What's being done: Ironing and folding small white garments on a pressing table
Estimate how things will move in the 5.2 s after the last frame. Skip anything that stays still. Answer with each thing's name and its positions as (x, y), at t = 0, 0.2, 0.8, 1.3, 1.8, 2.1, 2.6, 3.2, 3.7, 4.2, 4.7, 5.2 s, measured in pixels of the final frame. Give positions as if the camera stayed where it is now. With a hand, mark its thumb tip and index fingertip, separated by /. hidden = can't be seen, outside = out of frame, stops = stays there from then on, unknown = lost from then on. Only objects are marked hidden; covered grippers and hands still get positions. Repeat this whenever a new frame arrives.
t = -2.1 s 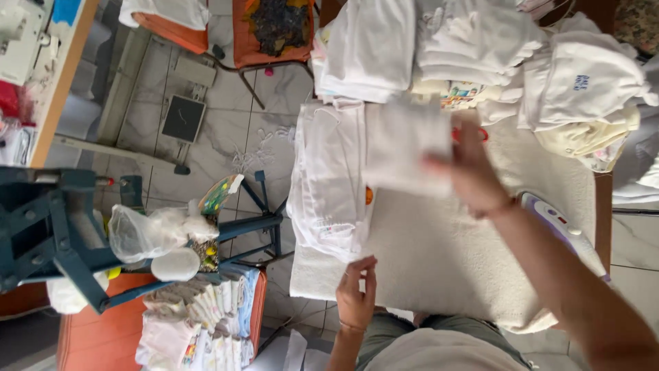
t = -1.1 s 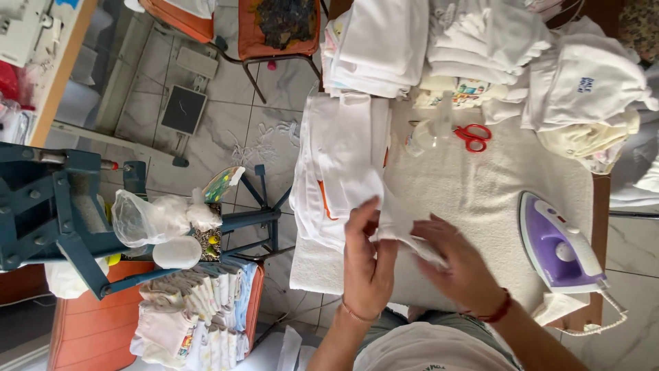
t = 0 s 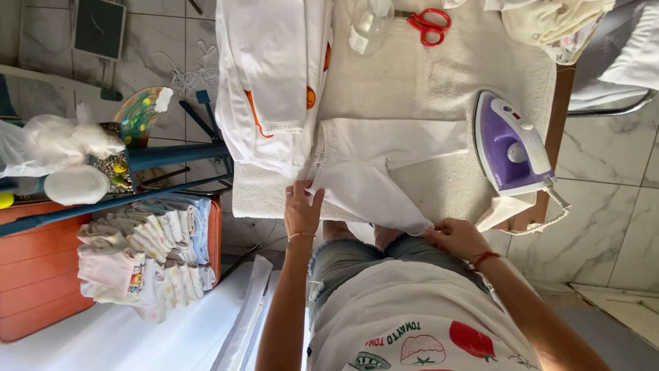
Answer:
small white baby pants: (369, 165) (368, 166) (410, 122) (375, 150) (373, 155) (374, 155) (375, 155) (374, 153) (417, 132) (381, 150) (382, 153) (375, 155)
purple and white iron: (511, 144) (511, 144) (511, 144) (511, 144) (511, 144) (511, 144) (511, 144) (511, 144) (511, 144) (511, 144) (511, 144) (495, 215)
left hand: (323, 192)/(311, 183) (339, 186)/(328, 185) (344, 162)/(336, 177) (348, 192)/(348, 180) (346, 193)/(347, 183) (346, 194)/(347, 182) (348, 194)/(349, 183) (334, 194)/(321, 183) (350, 150)/(337, 144) (341, 177)/(345, 164) (452, 224)/(457, 192) (346, 207)/(352, 200)
right hand: (421, 234)/(431, 231) (425, 222)/(435, 217) (515, 188)/(541, 181) (455, 206)/(464, 202) (476, 206)/(481, 195) (478, 222)/(505, 185) (453, 215)/(449, 209) (470, 201)/(477, 200) (544, 196)/(582, 180) (461, 214)/(467, 193) (541, 171)/(542, 161) (490, 218)/(490, 189)

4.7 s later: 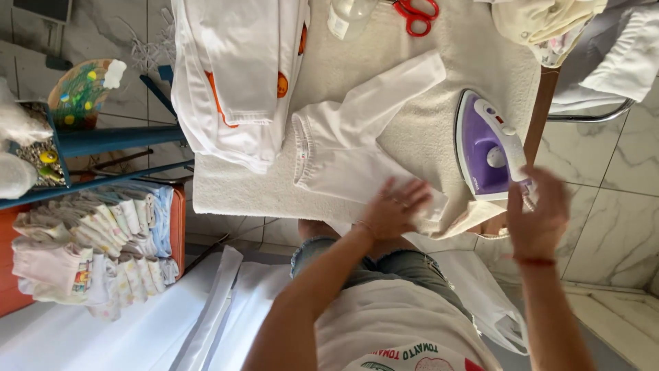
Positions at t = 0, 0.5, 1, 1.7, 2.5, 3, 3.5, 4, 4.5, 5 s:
small white baby pants: (356, 146) (348, 149) (344, 141) (330, 139) (339, 137) (344, 137) (350, 135) (355, 137) (355, 140) (412, 221)
purple and white iron: (492, 146) (462, 230) (379, 201) (356, 184) (332, 180) (390, 194) (421, 212) (361, 197) (484, 219) (488, 150)
left hand: (424, 227)/(432, 194) (314, 204)/(320, 197) (299, 171)/(286, 170) (294, 173)/(285, 167) (288, 171)/(284, 164) (291, 172)/(286, 166) (293, 170)/(288, 165) (295, 172)/(289, 166) (316, 145)/(290, 122) (427, 277)/(432, 260)
right hand: (519, 179)/(521, 169) (464, 227)/(466, 195) (378, 204)/(393, 170) (356, 189)/(369, 156) (329, 197)/(323, 162) (382, 202)/(397, 169) (414, 222)/(423, 192) (346, 214)/(345, 182) (476, 215)/(498, 195) (394, 221)/(397, 213)

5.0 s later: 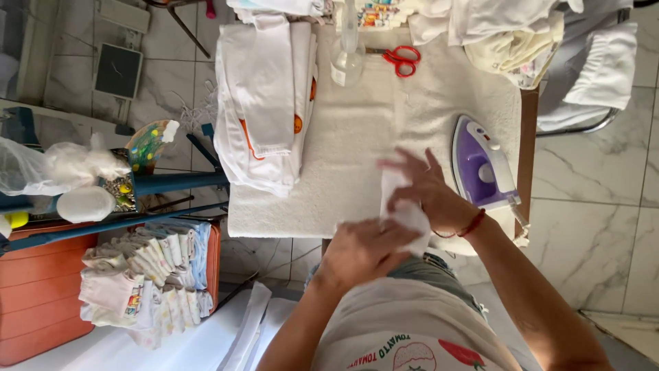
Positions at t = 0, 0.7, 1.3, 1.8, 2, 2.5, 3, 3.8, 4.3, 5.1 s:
small white baby pants: (404, 214) (357, 192) (363, 194) (347, 191) (347, 191) (339, 198) (342, 192) (342, 187) (339, 187) (334, 200)
purple and white iron: (482, 165) (482, 165) (482, 165) (482, 165) (467, 174) (354, 182) (388, 201) (381, 185) (355, 168) (340, 146)
left hand: (414, 250)/(416, 236) (348, 172)/(352, 167) (373, 187)/(364, 159) (441, 256)/(461, 250) (383, 220)/(395, 206) (304, 194)/(288, 205) (296, 196)/(289, 206) stops
right hand: (390, 217)/(392, 210) (439, 228)/(446, 218) (433, 225)/(461, 193) (469, 178)/(495, 155) (451, 168)/(472, 153) (335, 183)/(337, 161) (375, 209)/(365, 188) (362, 188)/(368, 163) (335, 164)/(346, 142) (333, 127)/(353, 124)

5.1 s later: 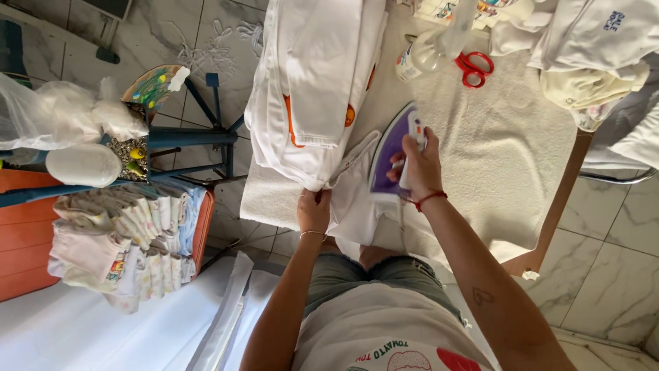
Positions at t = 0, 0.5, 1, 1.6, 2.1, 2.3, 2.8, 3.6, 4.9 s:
small white baby pants: (366, 201) (357, 217) (368, 205) (377, 194) (404, 200) (446, 225) (505, 223) (505, 275) (399, 176)
purple and white iron: (399, 153) (386, 172) (394, 154) (443, 219) (510, 203) (521, 203) stops
left hand: (330, 189)/(322, 195) (330, 190)/(322, 198) (330, 192)/(321, 197) (329, 192)/(321, 197) (390, 202)/(380, 195) (455, 254)/(451, 229) (545, 313)/(495, 271) (537, 339)/(610, 362) (376, 168)/(367, 159)
right hand: (407, 136)/(422, 132) (403, 152)/(416, 155) (410, 131)/(422, 133) (446, 219)/(444, 194) (534, 200)/(558, 182) (465, 266)/(469, 213) (533, 267)/(578, 205) (504, 326)/(520, 253) (433, 219)/(430, 206)

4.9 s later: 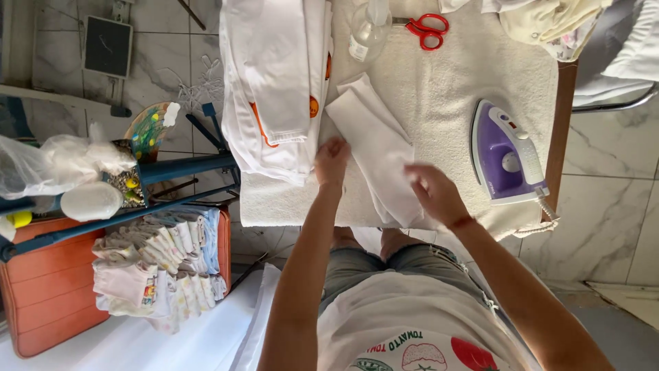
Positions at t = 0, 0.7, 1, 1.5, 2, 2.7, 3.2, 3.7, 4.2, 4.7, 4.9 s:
small white baby pants: (377, 149) (379, 126) (378, 115) (377, 116) (387, 152) (390, 156) (388, 146) (386, 159) (388, 166) (383, 152) (383, 153)
left hand: (349, 146)/(342, 140) (357, 96)/(345, 81) (358, 109)/(340, 93) (363, 98)/(351, 92) (386, 186)/(404, 177) (382, 135)/(385, 112) (395, 161)/(397, 154) (377, 159)/(382, 148) (378, 154)/(373, 156) (383, 173)/(376, 138) (383, 169)/(369, 131)
right hand: (411, 182)/(404, 169) (400, 139)/(401, 118) (375, 188)/(367, 168) (363, 168)/(358, 140) (411, 171)/(403, 172) (389, 169)/(401, 172) (390, 104)/(387, 109) (393, 169)/(393, 166) (399, 187)/(402, 183) (375, 163)/(381, 134) (385, 166)/(399, 138)

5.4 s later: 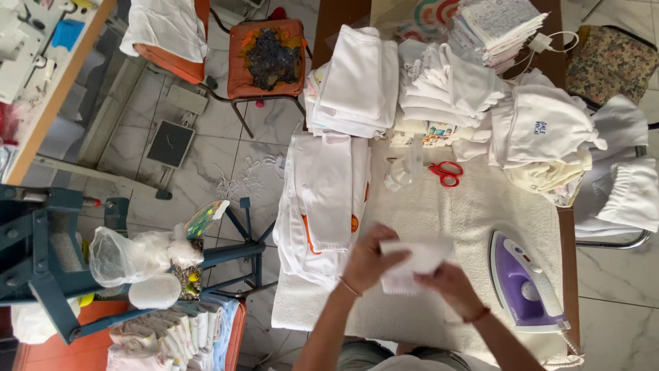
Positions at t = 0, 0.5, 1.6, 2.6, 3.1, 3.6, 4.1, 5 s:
small white baby pants: (414, 264) (330, 79) (419, 140) hidden hidden hidden hidden hidden
small white baby pants: (324, 192) (324, 192) (496, 286) (399, 251) (407, 277) (420, 283) (420, 285) (412, 282)
purple and white iron: (525, 282) (525, 282) (525, 282) (525, 282) (525, 282) (525, 282) (524, 279) (483, 333)
left hand: (407, 254)/(395, 241) (336, 249)/(331, 232) (488, 273)/(489, 255) (369, 286)/(357, 275) (400, 305)/(409, 304) (447, 345)/(446, 311) outside/(507, 370) (378, 283)/(364, 283)
right hand: (415, 278)/(421, 281) (351, 93)/(380, 67) (555, 324)/(574, 316) (470, 301)/(483, 300) (492, 344)/(489, 327) (511, 358)/(511, 327) (521, 281)/(534, 266) (470, 344)/(471, 314)

